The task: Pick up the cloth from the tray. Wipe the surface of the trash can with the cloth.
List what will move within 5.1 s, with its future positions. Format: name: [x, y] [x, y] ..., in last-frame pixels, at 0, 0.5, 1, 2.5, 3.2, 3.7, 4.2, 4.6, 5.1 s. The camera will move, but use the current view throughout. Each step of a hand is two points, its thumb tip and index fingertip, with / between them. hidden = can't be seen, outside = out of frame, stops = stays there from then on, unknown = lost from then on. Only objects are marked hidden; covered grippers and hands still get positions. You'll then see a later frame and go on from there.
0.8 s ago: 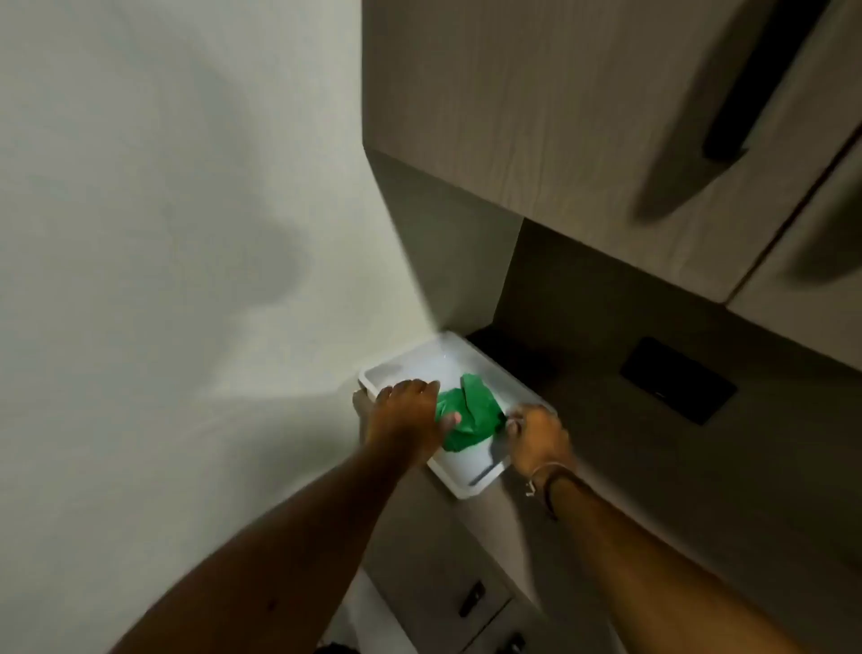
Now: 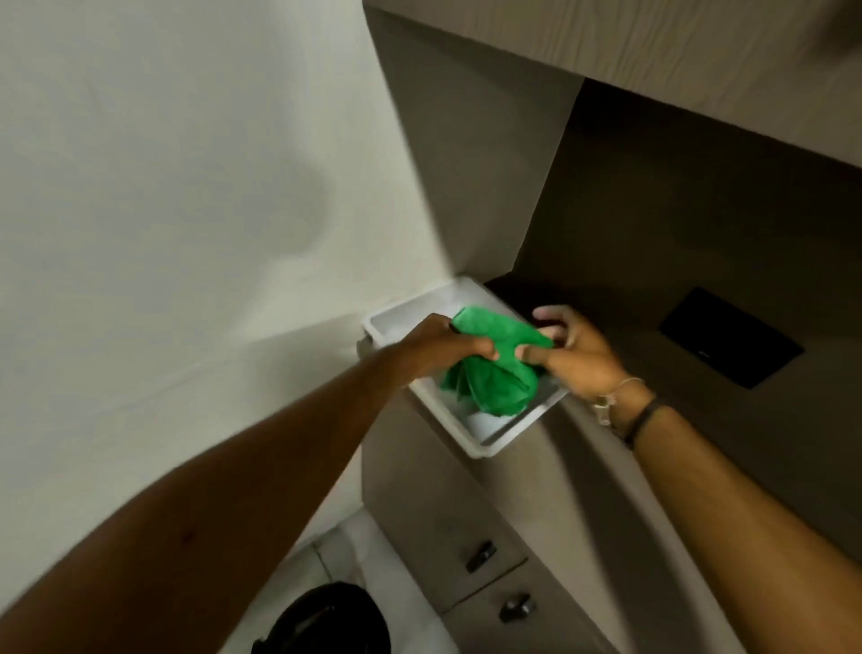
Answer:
green cloth: [496, 360] outside outside [359, 639] outside outside outside outside outside
left hand: [491, 355]/[481, 345] outside outside outside outside outside outside outside outside

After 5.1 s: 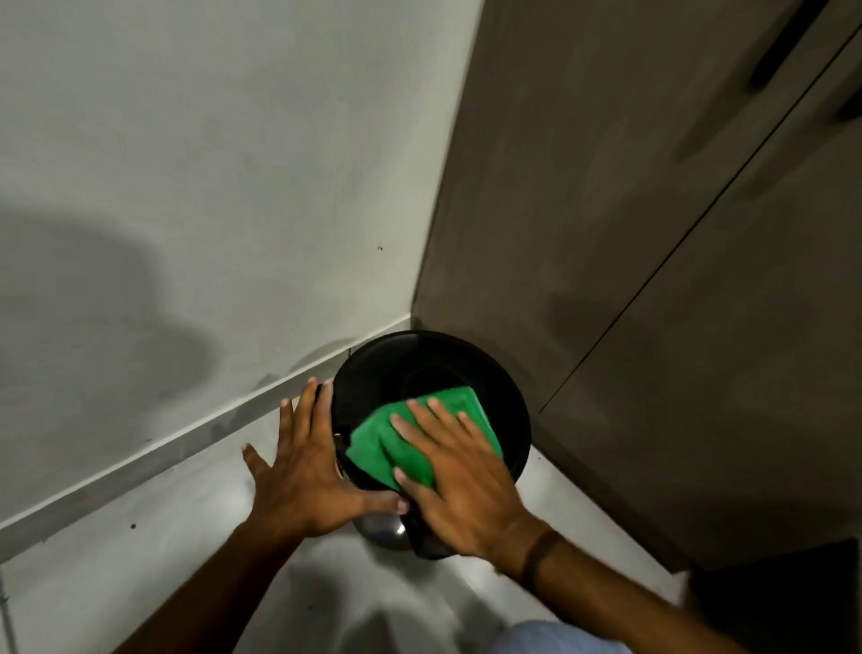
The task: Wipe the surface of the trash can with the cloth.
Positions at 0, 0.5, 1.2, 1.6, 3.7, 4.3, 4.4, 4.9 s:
green cloth: [415, 434] [452, 423] [428, 346] [388, 345] [401, 534] [540, 429] [519, 381] [666, 89]
left hand: [412, 504]/[323, 375] [420, 504]/[326, 375] [421, 500]/[330, 374] [427, 494]/[326, 371] [441, 478]/[341, 407] [413, 465]/[336, 395] [413, 458]/[341, 390] unknown
right hand: [398, 470]/[395, 418] [453, 447]/[451, 403] [414, 355]/[417, 332] [384, 355]/[387, 339] [382, 572]/[402, 524] [550, 434]/[529, 405] [526, 379]/[504, 363] unknown

